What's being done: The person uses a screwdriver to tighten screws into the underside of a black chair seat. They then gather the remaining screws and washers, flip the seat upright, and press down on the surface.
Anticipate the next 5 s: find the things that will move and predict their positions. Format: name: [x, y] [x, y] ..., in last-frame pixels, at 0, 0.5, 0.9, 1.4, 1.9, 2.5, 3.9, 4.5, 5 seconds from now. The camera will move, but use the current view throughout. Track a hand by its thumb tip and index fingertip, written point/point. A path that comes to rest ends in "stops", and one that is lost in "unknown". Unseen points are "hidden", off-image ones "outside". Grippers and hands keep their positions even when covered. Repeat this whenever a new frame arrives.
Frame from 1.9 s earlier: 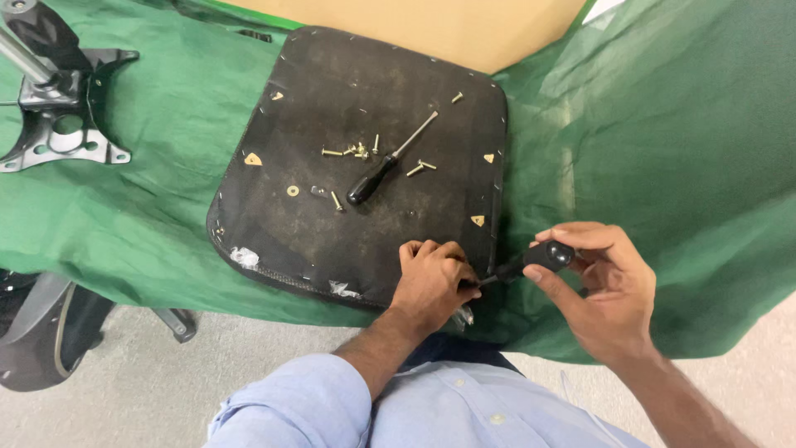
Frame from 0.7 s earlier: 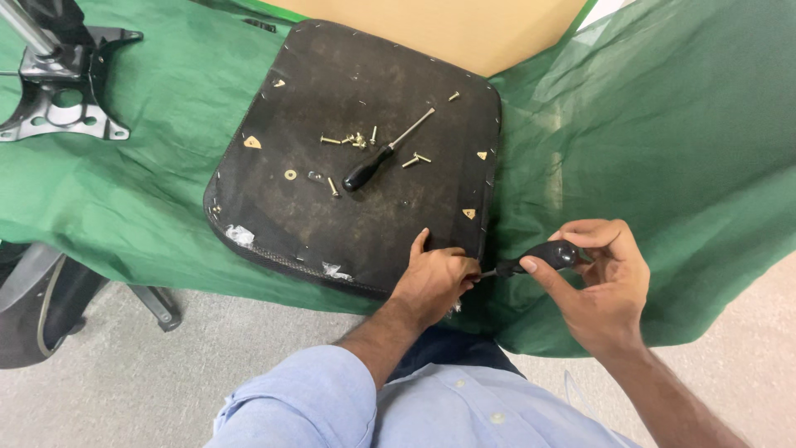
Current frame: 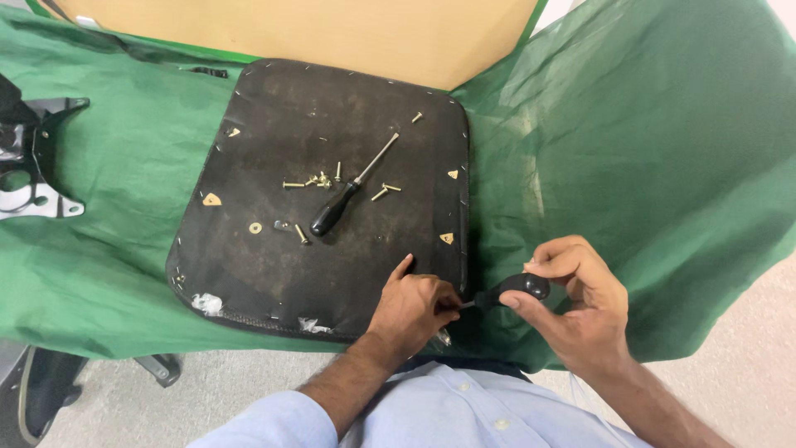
black-handled screwdriver: [505, 292] [496, 285] [489, 293] [487, 294] [481, 289] stops
left hand: [454, 317]/[455, 309] [449, 315]/[448, 305] [432, 315]/[430, 299] [397, 308]/[386, 281] stops
right hand: [507, 297]/[534, 273] [509, 288]/[516, 259] [496, 291]/[520, 268] [503, 284]/[527, 260] [507, 282]/[509, 258] [504, 283]/[507, 258] [498, 285]/[510, 251] [493, 286]/[500, 261] [489, 283]/[500, 260]

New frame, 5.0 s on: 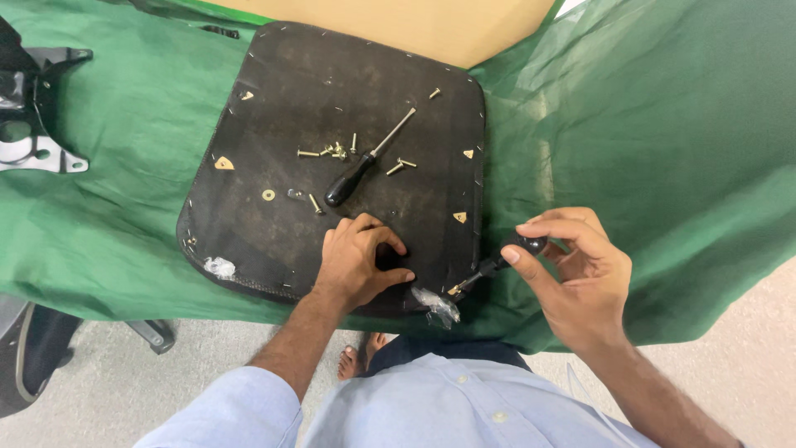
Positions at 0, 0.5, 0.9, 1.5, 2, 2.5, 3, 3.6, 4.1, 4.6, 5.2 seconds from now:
right hand: [511, 255]/[524, 232] [503, 256]/[529, 233] [513, 258]/[537, 243] [515, 260]/[533, 242] [525, 255]/[538, 239] [511, 264]/[530, 245] [521, 263]/[534, 237] [517, 263]/[539, 249] [521, 258]/[533, 234] [515, 257]/[525, 239] [504, 256]/[519, 225]

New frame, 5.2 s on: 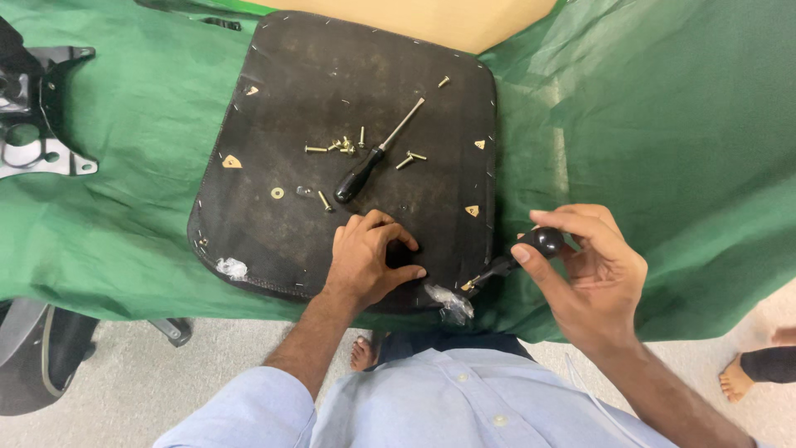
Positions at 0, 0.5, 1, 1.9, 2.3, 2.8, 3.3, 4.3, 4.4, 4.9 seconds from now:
right hand: [521, 252]/[537, 221] [518, 264]/[542, 237] [523, 259]/[543, 231] [516, 259]/[531, 234] [531, 248]/[548, 226] [532, 256]/[537, 222] [524, 249]/[540, 219] [543, 254]/[550, 222] [547, 255]/[559, 218] [545, 257]/[556, 227]

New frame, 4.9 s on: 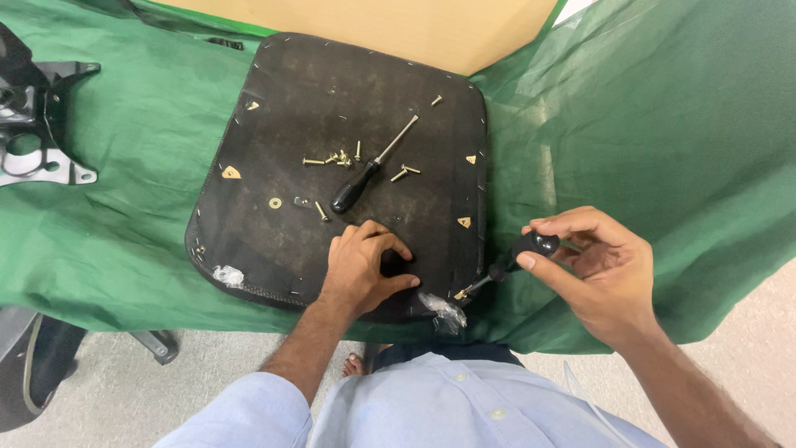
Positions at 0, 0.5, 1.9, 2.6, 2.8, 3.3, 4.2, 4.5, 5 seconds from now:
left hand: [415, 286]/[406, 261] [415, 286]/[405, 261] [415, 285]/[406, 261] [414, 285]/[405, 260] [414, 285]/[405, 260] [415, 287]/[405, 261] [444, 301]/[444, 277] [471, 307]/[470, 291] [470, 302]/[462, 295]
right hand: [532, 261]/[541, 232] [528, 259]/[532, 230] [520, 257]/[540, 237] [524, 265]/[537, 251] [523, 263]/[543, 248] [522, 271]/[538, 246] [516, 271]/[543, 241] [522, 264]/[547, 235] [531, 274]/[530, 237]

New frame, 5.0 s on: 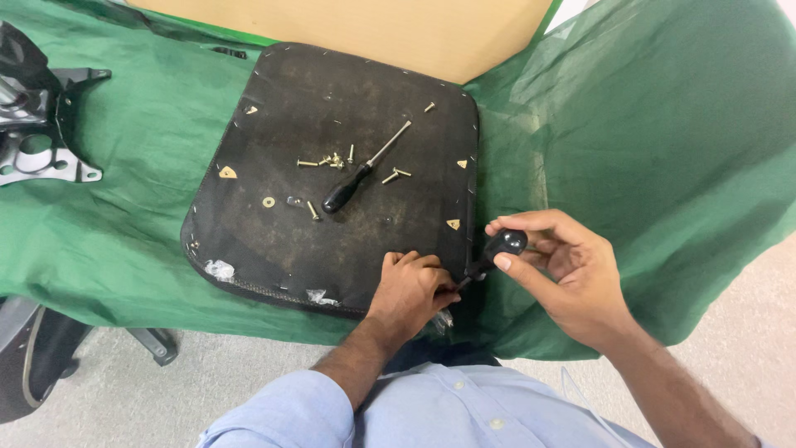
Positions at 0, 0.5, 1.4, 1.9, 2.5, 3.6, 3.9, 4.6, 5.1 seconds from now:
left hand: [456, 299]/[448, 293] [456, 297]/[452, 289] [457, 296]/[453, 290] [459, 300]/[453, 292] [458, 298]/[452, 290] [457, 298]/[452, 291] [457, 298]/[451, 292] [446, 298]/[440, 284] [383, 273]/[366, 226]
right hand: [507, 265]/[505, 229] [507, 255]/[515, 232] [510, 262]/[503, 230] [517, 203]/[505, 230] [523, 213]/[516, 209] [519, 191]/[508, 236] [482, 217]/[502, 219] [511, 220]/[521, 205] [497, 228]/[506, 211]

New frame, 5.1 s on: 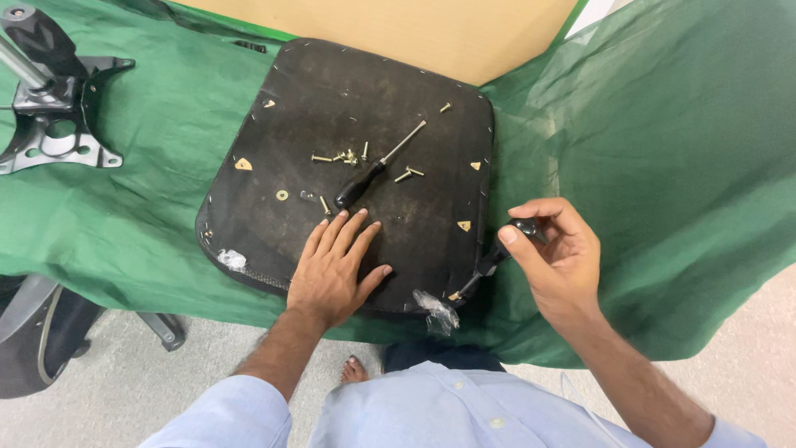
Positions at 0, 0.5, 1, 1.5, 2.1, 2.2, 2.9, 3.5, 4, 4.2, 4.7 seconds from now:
left hand: [389, 270]/[375, 222] [387, 267]/[373, 220] [387, 266]/[373, 220] [386, 267]/[373, 221] [386, 267]/[373, 221] [385, 267]/[372, 221] [386, 266]/[373, 221] [385, 267]/[372, 221] [384, 267]/[370, 222] [384, 267]/[370, 221] [443, 313]/[440, 269]
right hand: [506, 231]/[517, 214] [526, 226]/[523, 210] [539, 225]/[521, 210] [541, 214]/[531, 221] [559, 207]/[535, 207] [554, 207]/[530, 210] [560, 202]/[521, 210] [526, 221]/[527, 216] [543, 212]/[512, 208] [552, 207]/[515, 205] [515, 224]/[522, 220]

